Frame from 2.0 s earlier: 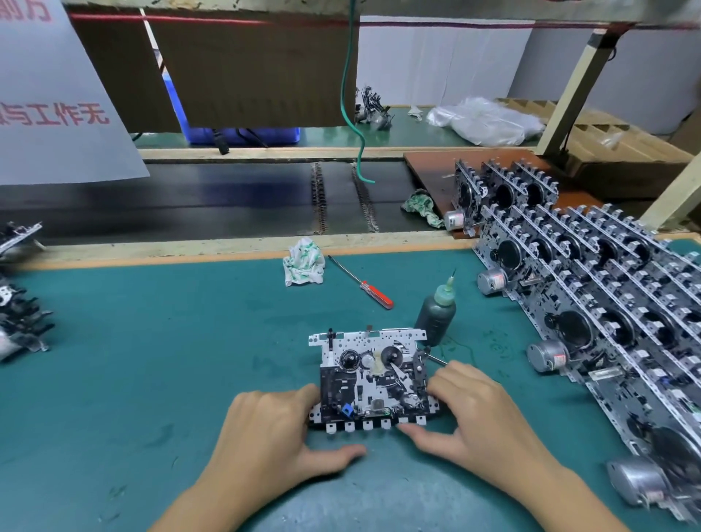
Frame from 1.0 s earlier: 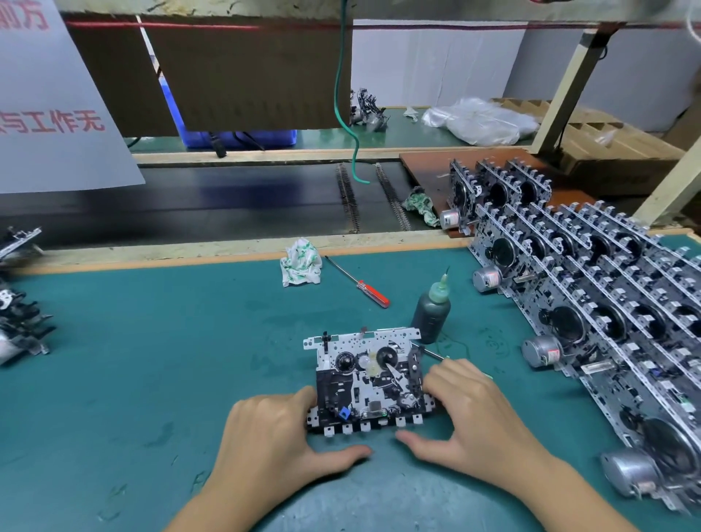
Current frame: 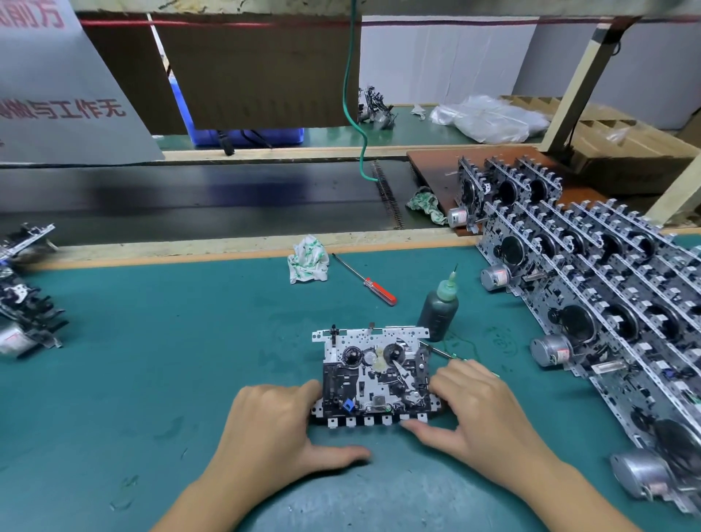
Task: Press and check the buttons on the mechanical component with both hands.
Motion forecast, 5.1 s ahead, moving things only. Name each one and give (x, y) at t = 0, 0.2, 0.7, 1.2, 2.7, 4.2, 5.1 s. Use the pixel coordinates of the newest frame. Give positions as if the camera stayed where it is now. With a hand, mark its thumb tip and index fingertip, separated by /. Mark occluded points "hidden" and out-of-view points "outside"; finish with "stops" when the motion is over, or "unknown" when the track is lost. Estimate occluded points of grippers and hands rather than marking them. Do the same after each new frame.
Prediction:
metal cassette mechanism with motor: (376, 377) (374, 375) (379, 382) (375, 380) (387, 404) (382, 400) (381, 404)
left hand: (373, 445)/(304, 425) (370, 419)/(303, 426) (370, 455)/(309, 434) (369, 441)/(299, 428) (383, 373)/(409, 354) (389, 369)/(412, 345) (387, 372)/(415, 352)
right hand: (400, 412)/(443, 409) (393, 430)/(441, 414) (394, 420)/(446, 411) (394, 420)/(442, 418) (392, 415)/(391, 372) (390, 413)/(386, 364) (426, 385)/(424, 360)

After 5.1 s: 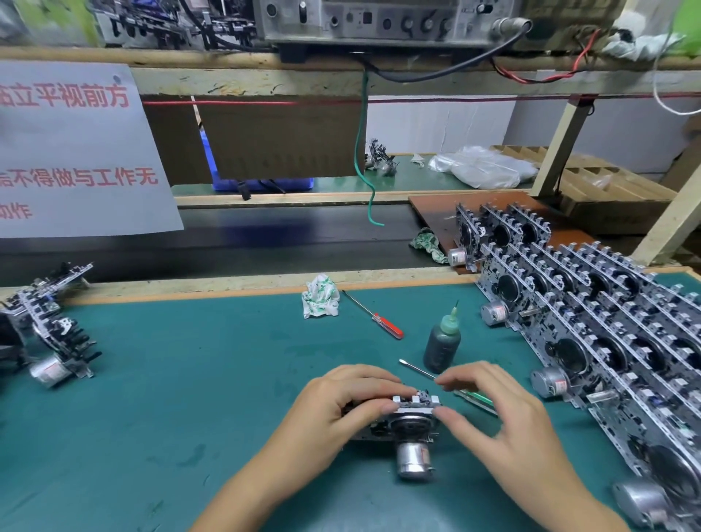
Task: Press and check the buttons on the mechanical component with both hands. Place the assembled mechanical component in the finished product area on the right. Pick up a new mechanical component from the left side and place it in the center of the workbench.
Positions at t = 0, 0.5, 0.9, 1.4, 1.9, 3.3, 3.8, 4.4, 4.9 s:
metal cassette mechanism with motor: (396, 422) (406, 424) (651, 349) outside outside outside hidden hidden hidden
metal cassette mechanism with motor: hidden hidden hidden hidden hidden hidden hidden outside (327, 383)
left hand: (399, 397)/(423, 380) (399, 401)/(396, 402) (643, 313)/(631, 307) outside outside (479, 387)/(464, 388) outside outside (306, 416)/(309, 391)
right hand: (434, 410)/(432, 388) (412, 409)/(436, 404) (675, 338)/outside outside outside (453, 398)/(467, 401) outside outside (357, 409)/(350, 383)

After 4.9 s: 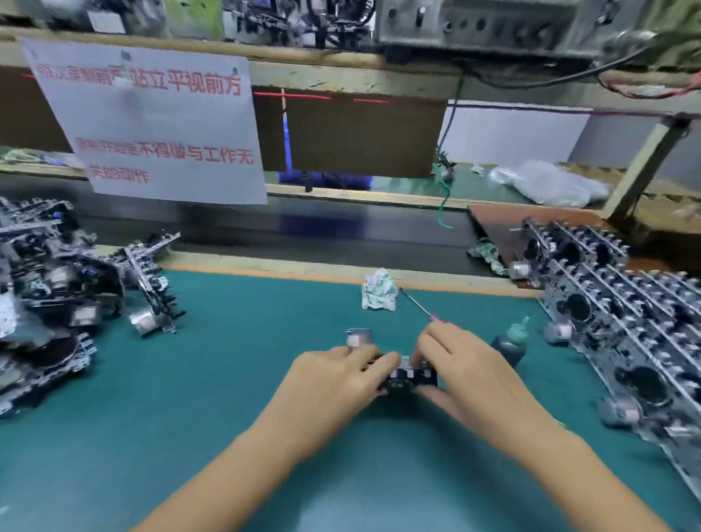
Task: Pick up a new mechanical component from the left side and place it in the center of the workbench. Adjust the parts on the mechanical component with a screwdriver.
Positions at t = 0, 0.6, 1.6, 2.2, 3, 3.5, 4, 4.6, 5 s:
metal cassette mechanism with motor: (396, 371) (461, 409) (457, 416) (449, 402) (414, 391) stops
green-handled screwdriver: (505, 392) (505, 392) (505, 392) (505, 392) (490, 394) (513, 419) (485, 427) (491, 434) (500, 444)
left hand: (373, 398)/(380, 375) (453, 475)/(447, 356) (441, 478)/(445, 353) (443, 411)/(446, 365) (381, 334)/(444, 370) (383, 338)/(444, 371) (387, 340)/(443, 376) stops
right hand: (422, 401)/(422, 374) (492, 426)/(495, 397) (461, 487)/(460, 348) (463, 469)/(430, 387) (480, 388)/(481, 383) (477, 389)/(485, 416) (442, 403)/(460, 442) (445, 400)/(471, 446) (443, 401)/(477, 448)

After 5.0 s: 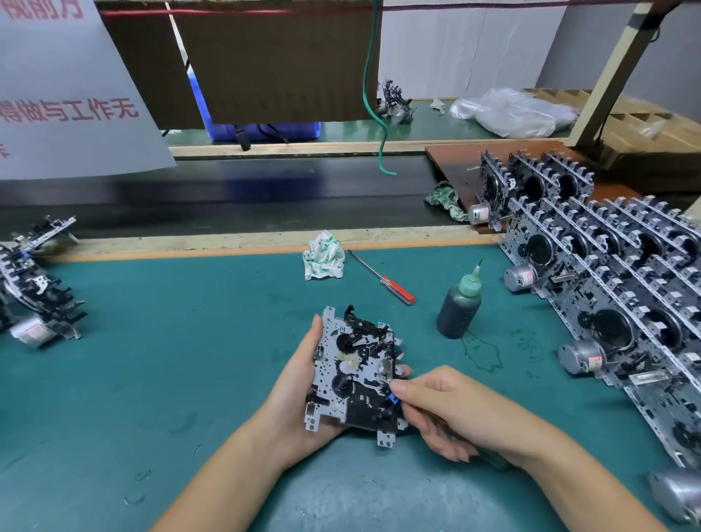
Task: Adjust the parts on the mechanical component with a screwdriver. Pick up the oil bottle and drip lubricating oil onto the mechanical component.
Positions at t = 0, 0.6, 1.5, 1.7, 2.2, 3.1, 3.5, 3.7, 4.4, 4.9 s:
metal cassette mechanism with motor: (355, 375) (356, 377) (360, 369) (359, 361) (349, 368) (359, 380) (362, 383) (362, 382) (360, 377) (357, 361)
green-handled screwdriver: (444, 423) (448, 426) (455, 415) (472, 394) (443, 366) (455, 392) stops
dark oil bottle with green nozzle: (459, 307) (459, 307) (459, 307) (459, 307) (459, 307) (492, 317) (479, 326) (475, 327) (491, 315) (472, 313)
left hand: (326, 317)/(389, 349) (328, 313)/(386, 345) (326, 317)/(390, 346) (306, 308)/(393, 346) (302, 309)/(388, 346) (339, 326)/(402, 351) (351, 334)/(405, 350) (347, 328)/(404, 352) (330, 326)/(399, 354) (296, 308)/(389, 344)
right hand: (385, 379)/(421, 428) (389, 379)/(430, 440) (403, 354)/(444, 422) (431, 334)/(451, 390) (427, 331)/(432, 352) (503, 287)/(476, 305) (481, 300)/(475, 327) (474, 301)/(471, 325) (491, 301)/(475, 301) (452, 314)/(476, 292)

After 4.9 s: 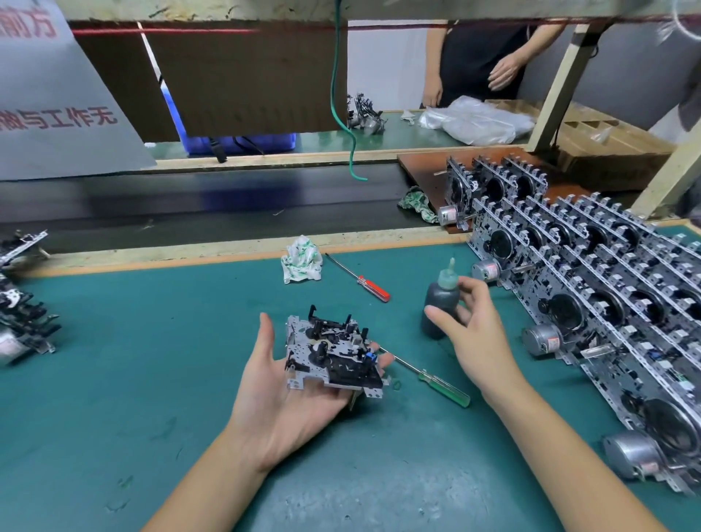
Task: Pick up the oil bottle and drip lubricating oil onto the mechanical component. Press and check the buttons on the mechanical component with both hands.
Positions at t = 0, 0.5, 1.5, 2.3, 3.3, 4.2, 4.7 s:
metal cassette mechanism with motor: (334, 354) (345, 409) (372, 416) (371, 415) (373, 423) (372, 426) (374, 434)
left hand: (274, 307)/(364, 337) (320, 321)/(376, 362) (373, 477)/(307, 488) (372, 477)/(302, 485) (360, 498)/(287, 487) (371, 496)/(300, 496) outside/(305, 496)
right hand: (424, 306)/(443, 284) (415, 411)/(393, 361) (396, 476)/(446, 442) (399, 475)/(449, 451) (401, 471)/(456, 463) (400, 476)/(456, 469) (395, 483)/(458, 467)

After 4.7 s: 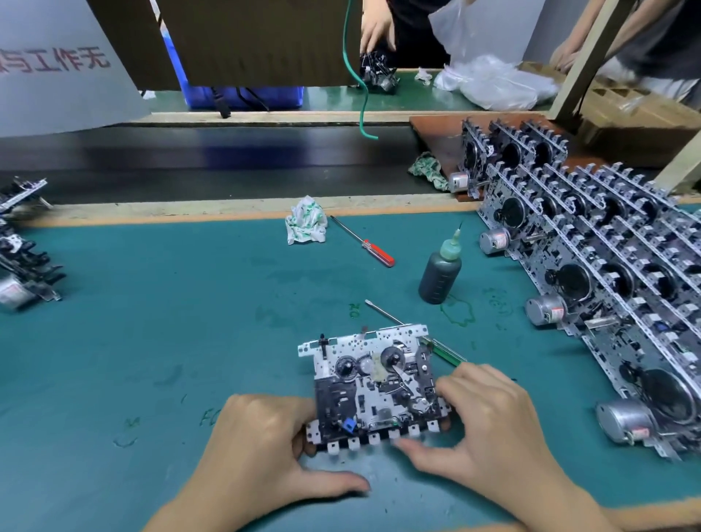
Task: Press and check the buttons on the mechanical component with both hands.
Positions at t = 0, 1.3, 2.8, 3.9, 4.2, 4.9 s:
metal cassette mechanism with motor: (373, 389) (372, 339) (378, 338) (371, 337) (478, 304) outside
left hand: (376, 479)/(305, 441) (358, 301)/(367, 284) (389, 315)/(418, 294) (361, 316)/(358, 312) (484, 259)/(467, 257) outside
right hand: (391, 435)/(453, 424) (382, 353)/(391, 310) (385, 350)/(384, 312) (375, 321)/(414, 316) (502, 275)/(548, 297) outside

